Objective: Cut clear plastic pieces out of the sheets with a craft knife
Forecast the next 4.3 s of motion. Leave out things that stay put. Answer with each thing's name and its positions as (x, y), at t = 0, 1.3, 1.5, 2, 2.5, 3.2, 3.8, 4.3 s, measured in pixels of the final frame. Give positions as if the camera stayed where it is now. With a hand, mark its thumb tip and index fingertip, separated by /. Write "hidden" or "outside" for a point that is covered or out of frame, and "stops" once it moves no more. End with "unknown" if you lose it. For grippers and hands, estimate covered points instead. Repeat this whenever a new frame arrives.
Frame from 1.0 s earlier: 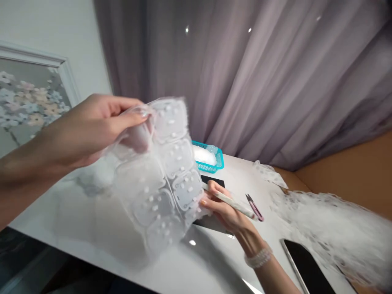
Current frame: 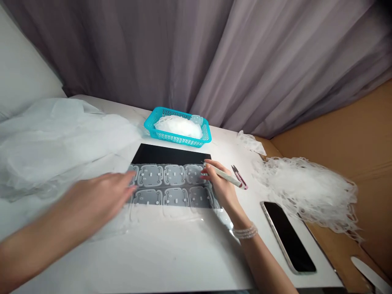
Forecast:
white craft knife: (224, 176) (200, 172) (203, 182) (191, 185) (254, 173) (223, 184) (229, 176) (226, 176)
clear molded plastic sheet: (156, 193) (145, 194) (145, 195) (144, 193) (157, 189) (147, 194) stops
clear plastic piece: hidden hidden hidden hidden (225, 164) (181, 167) (181, 168) (187, 170)
left hand: (133, 186)/(136, 176) (185, 185)/(188, 172) (185, 186)/(187, 172) (182, 186)/(188, 171) (181, 184)/(189, 169) (176, 150)/(191, 158) (167, 148)/(187, 158) (171, 153)/(187, 162)
right hand: (208, 163)/(204, 161) (189, 165)/(184, 168) (190, 170)/(185, 173) (187, 169)/(182, 165) (234, 164)/(231, 161) (206, 154)/(193, 150) (210, 156)/(211, 168) (201, 163)/(215, 171)

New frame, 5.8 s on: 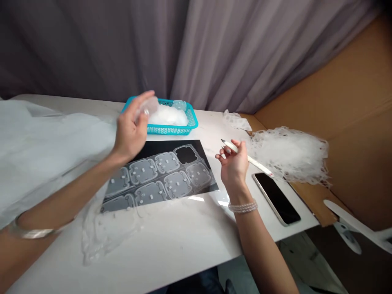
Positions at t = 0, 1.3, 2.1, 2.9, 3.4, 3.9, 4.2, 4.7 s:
white craft knife: (247, 158) (214, 189) (204, 206) (320, 182) (268, 176) (251, 165) (233, 170) (222, 175)
clear plastic piece: hidden hidden hidden (270, 162) (215, 166) (174, 176) (172, 176) (178, 175)
left hand: (154, 112)/(154, 94) (184, 206)/(190, 182) (184, 205)/(188, 182) (181, 204)/(192, 182) (179, 166)/(194, 168) (149, 156)/(180, 161) (149, 157)/(177, 161) (151, 159)/(174, 163)
right hand: (242, 138)/(233, 142) (191, 178)/(188, 179) (191, 184)/(185, 183) (284, 165)/(280, 160) (241, 158)/(236, 147) (249, 140)/(208, 150) (212, 150)/(213, 163) (191, 165)/(210, 170)

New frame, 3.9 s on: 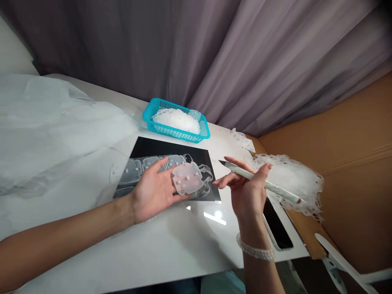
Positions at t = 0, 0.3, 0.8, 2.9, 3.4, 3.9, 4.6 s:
white craft knife: (262, 181) (242, 183) (231, 186) hidden (220, 153) (200, 162) (191, 173)
clear molded plastic sheet: (150, 181) (150, 181) (150, 181) (164, 177) (166, 178) (163, 183) (161, 182)
left hand: (170, 155)/(192, 165) (168, 156)/(189, 165) (169, 158)/(184, 167) (191, 180)/(197, 169) (178, 179)/(184, 166) (173, 176)/(179, 166) (173, 176)/(178, 168)
right hand: (264, 159)/(223, 161) (225, 162)/(223, 174) (204, 171)/(219, 180) unknown

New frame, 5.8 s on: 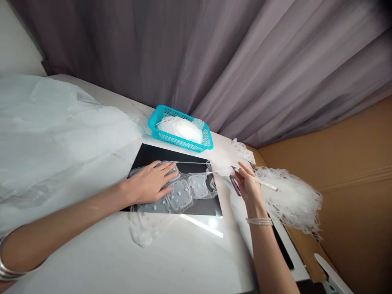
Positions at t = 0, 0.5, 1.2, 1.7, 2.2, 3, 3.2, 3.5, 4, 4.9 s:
white craft knife: (256, 179) (236, 184) (216, 167) (225, 173) (226, 181) (244, 171) (246, 173) (245, 188) (216, 208) (199, 228)
clear plastic piece: (223, 167) (189, 173) (177, 152) (182, 167) (183, 168) (180, 163) (180, 111) hidden hidden hidden
left hand: (171, 187)/(178, 174) (195, 156)/(197, 166) (180, 147)/(180, 147) (184, 155)/(187, 156) (171, 148)/(187, 157) (175, 148)/(185, 150) (181, 121)/(186, 109) (187, 159)/(194, 143) (184, 209)/(192, 199) (183, 210)/(191, 198)
right hand: (233, 165)/(231, 161) (227, 160)/(203, 162) (207, 162)/(214, 166) (199, 165)/(211, 169) (203, 159)/(214, 172) (238, 152)/(230, 155) (233, 155)/(230, 158) (227, 171)/(222, 171) (198, 193)/(194, 196) (193, 197)/(185, 187)

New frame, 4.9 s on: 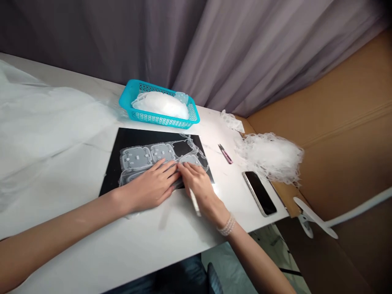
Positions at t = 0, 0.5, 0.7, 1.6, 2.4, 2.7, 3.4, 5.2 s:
white craft knife: (193, 198) (278, 180) (262, 177) (230, 183) (230, 168) (247, 179) (248, 177) (224, 155)
clear molded plastic sheet: (153, 167) (156, 168) (157, 169) (156, 168) (156, 168) (156, 168) (156, 168) (161, 171)
clear plastic piece: hidden (243, 160) (222, 158) (184, 167) (188, 158) (191, 166) (197, 159) hidden
left hand: (175, 186)/(182, 174) (175, 184)/(185, 173) (190, 172)/(191, 169) (198, 169)/(198, 163) (203, 159)/(206, 157) (195, 159)/(208, 157) (184, 149)/(194, 152) (163, 160)/(170, 143)
right hand: (183, 172)/(175, 165) (250, 160)/(248, 155) (244, 159)/(239, 150) (205, 167)/(219, 173) (218, 161)/(227, 165) (219, 160)/(234, 169) (214, 159)/(231, 166) (209, 149)/(220, 154)

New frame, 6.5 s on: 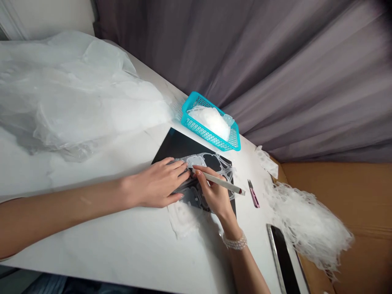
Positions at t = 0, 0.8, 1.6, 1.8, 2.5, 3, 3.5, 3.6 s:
white craft knife: (219, 181) (209, 193) (186, 196) (260, 179) (275, 206) (240, 188) (235, 185) (235, 185)
clear molded plastic sheet: (189, 185) (187, 183) (193, 182) (192, 189) (195, 191) stops
clear plastic piece: hidden hidden hidden (225, 168) (214, 170) (205, 168) (207, 165) (210, 167)
left hand: (183, 193)/(187, 175) (182, 194)/(186, 174) (178, 193)/(186, 174) (180, 190)/(191, 172) (223, 151)/(224, 166) (218, 168)/(212, 167) (213, 175)/(209, 173) (214, 174)/(208, 178)
right hand: (197, 170)/(191, 167) (196, 175)/(188, 172) (186, 175)/(179, 163) (243, 169)/(237, 164) (251, 172)/(233, 165) (223, 173)/(232, 177) stops

